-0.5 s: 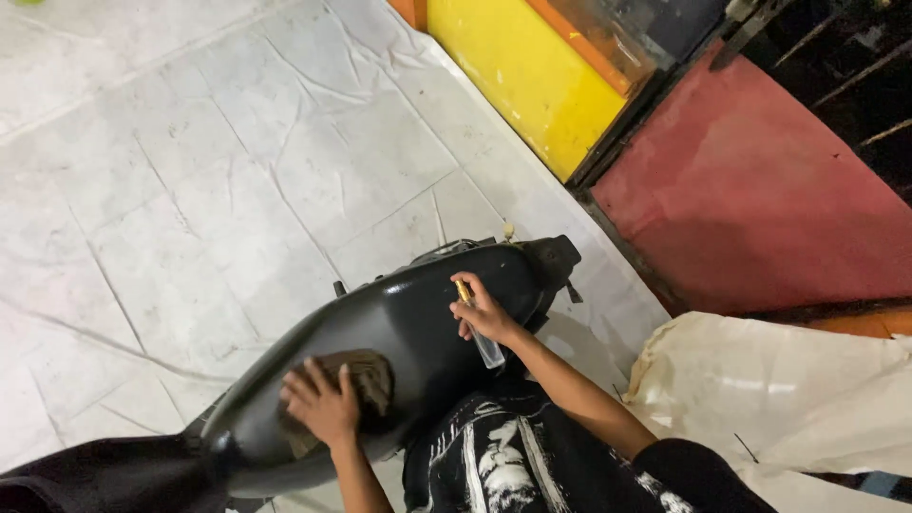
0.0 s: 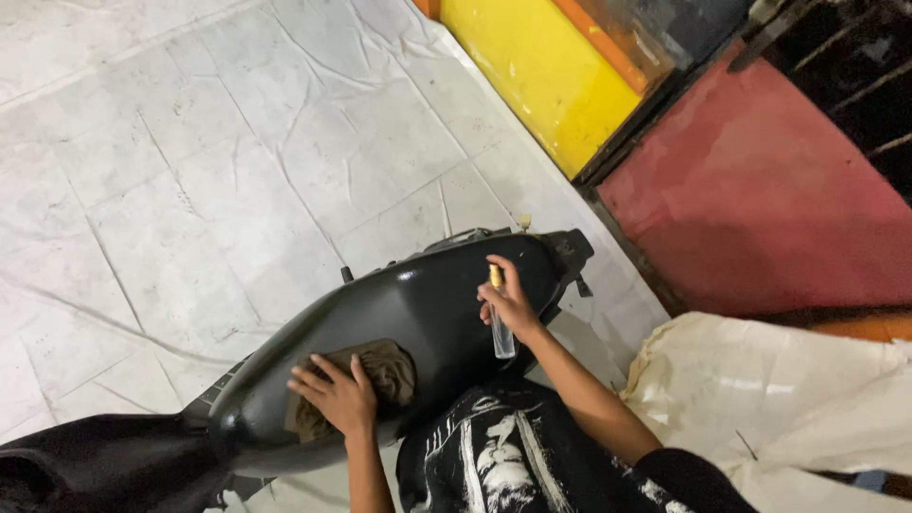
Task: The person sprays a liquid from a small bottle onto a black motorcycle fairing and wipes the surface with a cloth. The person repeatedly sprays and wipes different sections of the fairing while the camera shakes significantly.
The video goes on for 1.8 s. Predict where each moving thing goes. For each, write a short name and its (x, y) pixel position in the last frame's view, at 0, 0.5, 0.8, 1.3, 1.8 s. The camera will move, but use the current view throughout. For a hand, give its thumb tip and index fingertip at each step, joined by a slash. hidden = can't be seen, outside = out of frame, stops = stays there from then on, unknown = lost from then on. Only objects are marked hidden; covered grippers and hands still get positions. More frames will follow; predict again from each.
brown cloth: (356, 388) (352, 382) (362, 387) (335, 382) (352, 370)
small clear spray bottle with gold top: (500, 313) (534, 294) (505, 312) (502, 317) (494, 318)
left hand: (362, 354)/(322, 352) (384, 355)/(339, 342) (360, 354)/(319, 348) (384, 347)/(341, 338) (406, 348)/(366, 326)
right hand: (483, 290)/(496, 253) (534, 267)/(552, 244) (485, 288)/(489, 259) (483, 295)/(484, 265) (472, 296)/(474, 267)

